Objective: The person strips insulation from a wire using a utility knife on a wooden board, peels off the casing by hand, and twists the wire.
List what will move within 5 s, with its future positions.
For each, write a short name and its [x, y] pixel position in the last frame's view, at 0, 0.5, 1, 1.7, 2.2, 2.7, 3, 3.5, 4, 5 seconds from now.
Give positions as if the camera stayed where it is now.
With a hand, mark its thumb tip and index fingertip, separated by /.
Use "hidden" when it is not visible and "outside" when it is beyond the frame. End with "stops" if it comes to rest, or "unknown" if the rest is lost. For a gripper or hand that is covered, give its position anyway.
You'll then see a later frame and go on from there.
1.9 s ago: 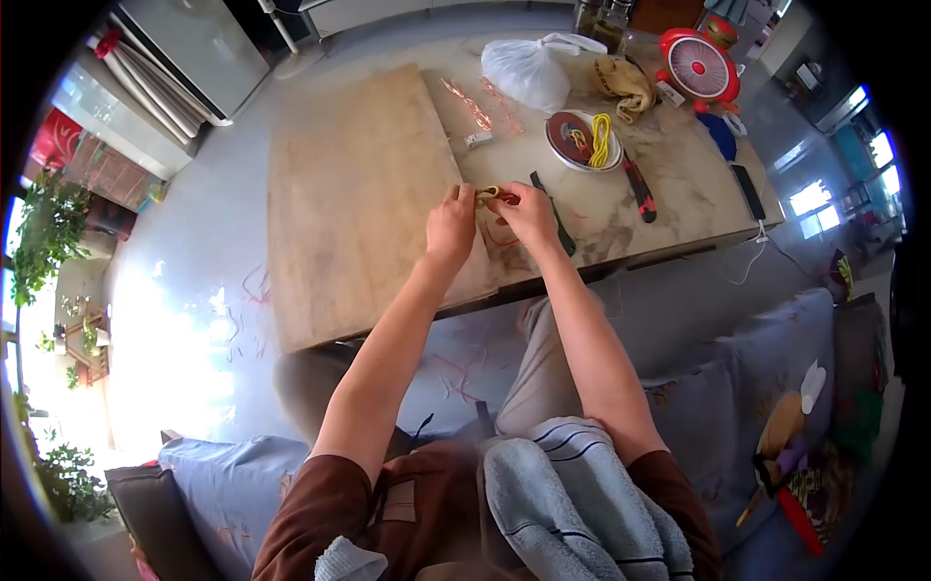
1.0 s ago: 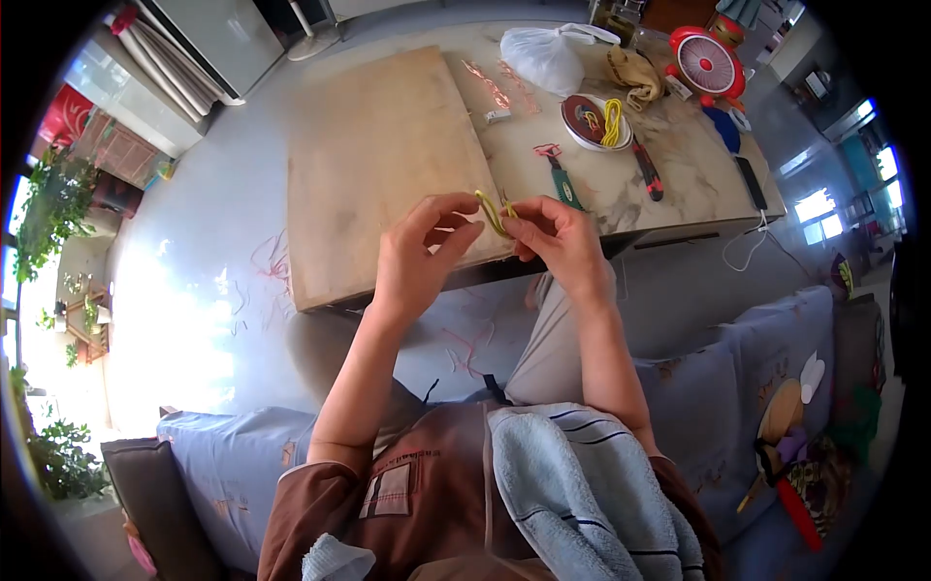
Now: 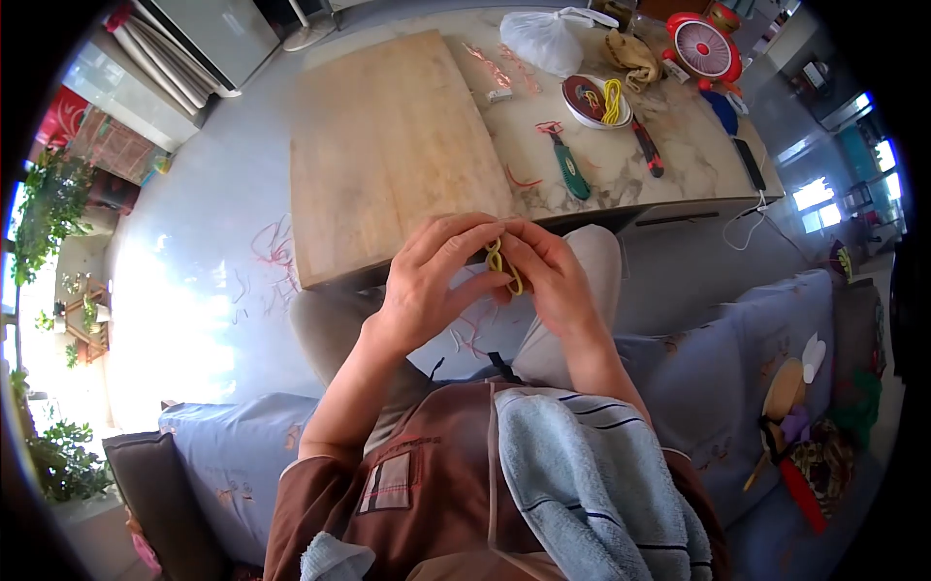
short yellow wire: [502, 264] [513, 281] [511, 272] [499, 280] [500, 287] [500, 296] [500, 248] [499, 252] [524, 265] [499, 278]
left hand: [495, 273]/[495, 228] [501, 295]/[506, 248] [507, 276]/[510, 244] [499, 225]/[497, 242] [490, 235]/[504, 256] [466, 232]/[496, 275] [472, 262]/[455, 236] [497, 260]/[500, 256] [473, 291]/[491, 270] [453, 242]/[481, 239]
right hand: [509, 238]/[486, 237] [516, 267]/[492, 265] [510, 262]/[499, 275] [497, 285]/[491, 267] [500, 299]/[487, 287] [505, 313]/[482, 304] [503, 274]/[497, 253] [520, 278]/[511, 259] [538, 285]/[537, 283] [500, 255]/[489, 273]

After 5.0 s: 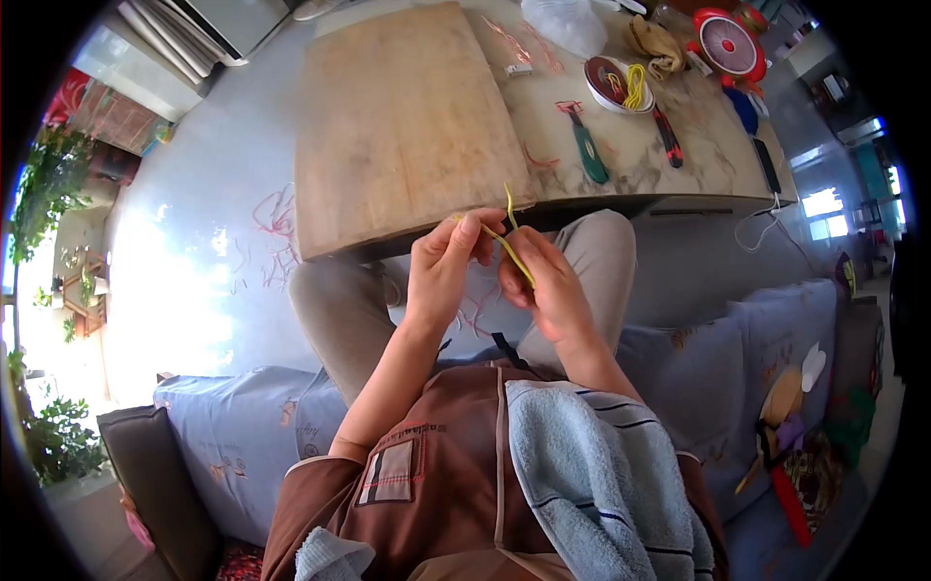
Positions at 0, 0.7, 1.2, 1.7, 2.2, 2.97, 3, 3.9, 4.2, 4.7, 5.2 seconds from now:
short yellow wire: [516, 260] [510, 264] [521, 290] [516, 284] [539, 287] [589, 181] [591, 185] [523, 234] [528, 231] [510, 233] [512, 244]
left hand: [470, 218]/[499, 217] [456, 228]/[485, 242] [484, 213]/[493, 218] [471, 199]/[490, 206] [477, 288]/[487, 282] [532, 248]/[530, 285] [529, 248]/[526, 286] [506, 259]/[518, 279] [521, 266]/[533, 290] [494, 262]/[506, 274] [505, 279]/[514, 291]
right hand: [518, 235]/[506, 253] [520, 234]/[513, 247] [525, 244]/[502, 238] [528, 244]/[508, 233] [521, 211]/[511, 247] [587, 191]/[560, 197] [595, 192]/[568, 196] [552, 184]/[530, 185] [543, 180]/[524, 183] [555, 150]/[530, 144] [556, 161]/[541, 157]

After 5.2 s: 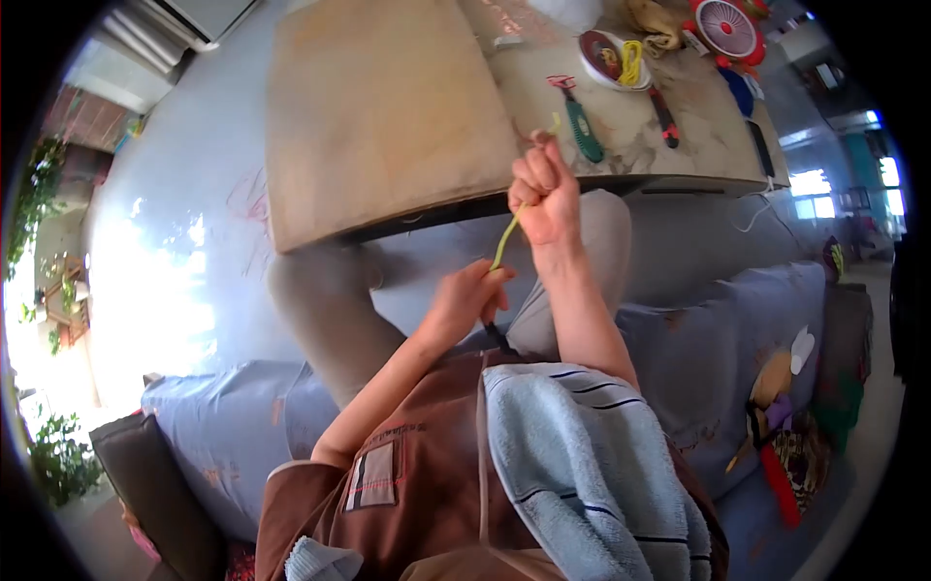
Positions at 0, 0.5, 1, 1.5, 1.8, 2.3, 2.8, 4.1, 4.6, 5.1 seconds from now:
short yellow wire: [508, 232] [438, 135] [424, 145] [428, 140] [425, 142] [426, 141] [429, 142] [451, 138] [441, 145] [432, 140]
green utility knife: [580, 126] [570, 107] [595, 139] [473, 165] [469, 170] [476, 181] stops
left hand: [500, 270]/[509, 281] [427, 190]/[442, 203] [436, 199]/[455, 212] [440, 197]/[457, 208] [441, 197]/[460, 209] [446, 200]/[461, 213] [444, 202]/[460, 216] [438, 199]/[453, 206] [436, 209]/[445, 209] [442, 199]/[456, 213]
right hand: [556, 142]/[541, 138] [562, 121]/[573, 98] [604, 138]/[597, 125] [484, 184]/[464, 166] [484, 186]/[461, 173] [487, 197]/[466, 187] stops

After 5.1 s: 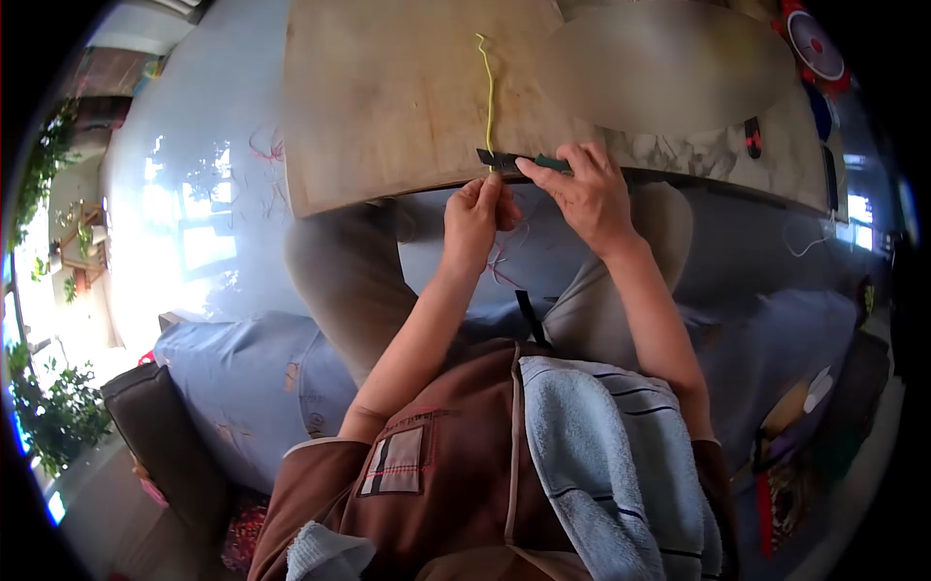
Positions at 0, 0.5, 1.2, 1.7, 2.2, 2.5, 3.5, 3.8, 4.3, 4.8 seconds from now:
short yellow wire: [490, 102] [479, 102] [485, 104] [491, 105] [498, 110] [484, 111] [470, 112] [470, 107] [481, 109] [486, 110]
green utility knife: [544, 164] [537, 161] [531, 159] [572, 198] [584, 192] [585, 174] [545, 173] [550, 176] [543, 167] [550, 165]
right hand: [554, 181]/[528, 163] [542, 175]/[514, 157] [534, 164]/[527, 152] [576, 208]/[557, 173] [591, 201]/[579, 174] [586, 185]/[583, 163] [547, 188]/[526, 169] [547, 192]/[528, 175] [539, 182]/[524, 165] [553, 182]/[532, 164]

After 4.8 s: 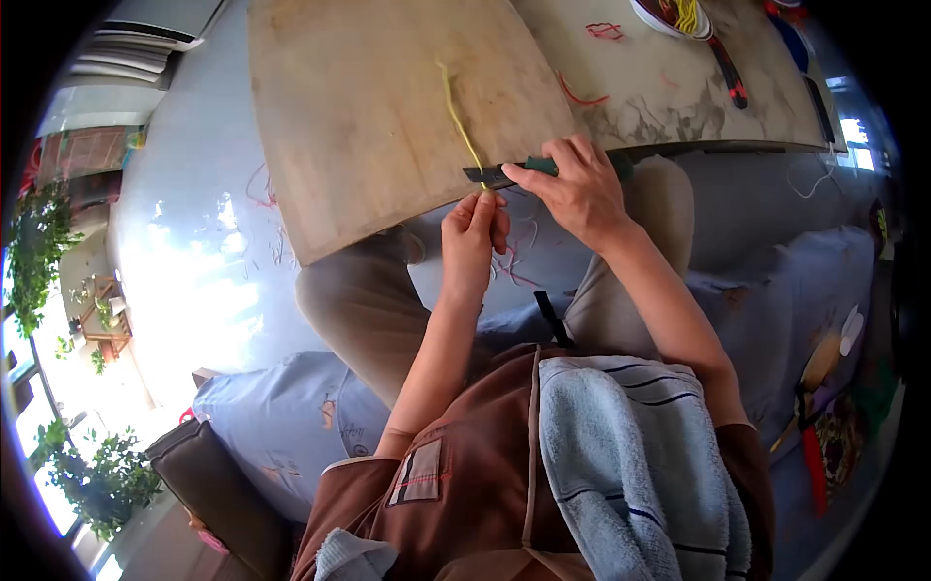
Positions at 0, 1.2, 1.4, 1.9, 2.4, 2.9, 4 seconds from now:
short yellow wire: [460, 125] [465, 132] [468, 131] [477, 127] [480, 126] [515, 152] [477, 127]
green utility knife: [535, 167] [541, 181] [537, 176] [550, 175] [548, 177] [569, 107] [547, 170]
left hand: [489, 192]/[504, 202] [487, 196]/[501, 201] [491, 197]/[505, 206] [495, 193]/[510, 198] [498, 191]/[512, 201] [523, 213]/[538, 224] [504, 190]/[520, 196]
right hand: [542, 183]/[517, 170] [549, 197]/[523, 181] [541, 188]/[517, 174] [542, 191]/[534, 172] [547, 192]/[528, 177] [553, 111]/[546, 99] [540, 185]/[526, 171]

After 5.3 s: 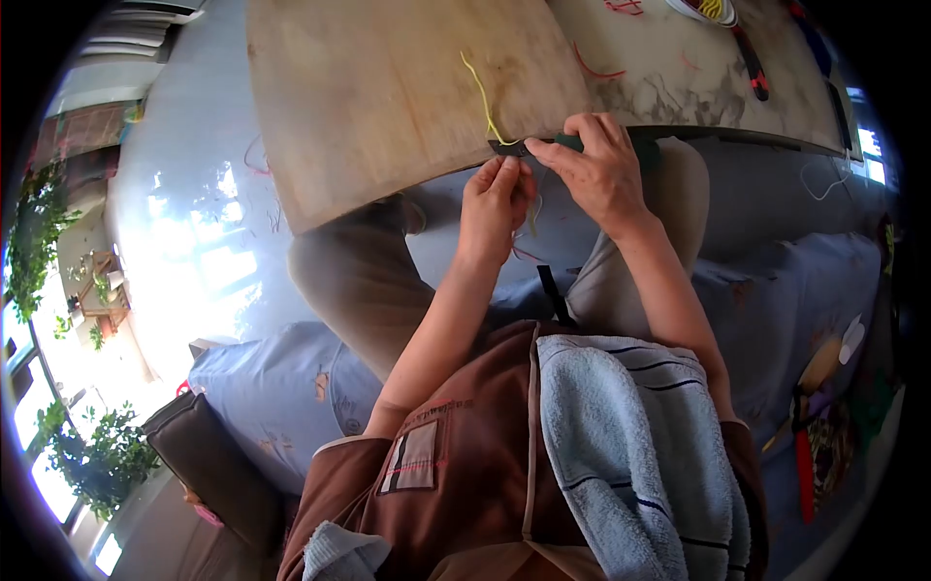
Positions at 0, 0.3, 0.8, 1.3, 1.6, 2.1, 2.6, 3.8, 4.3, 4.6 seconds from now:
short yellow wire: [487, 110] [489, 111] [487, 113] [488, 111] [490, 112] [493, 118] [494, 122] [497, 139] stops
green utility knife: [564, 144] [553, 136] [538, 118] [543, 86] [559, 117] [558, 132] [557, 131] [564, 149] [552, 137] [547, 131]
right hand: [559, 158]/[543, 144] [548, 153]/[531, 137] [527, 139]/[511, 124] [525, 93]/[516, 80] [548, 137]/[533, 121] [550, 148]/[532, 134] [549, 148]/[533, 135] [552, 163]/[537, 145] [543, 153]/[525, 137] [536, 147]/[521, 134]

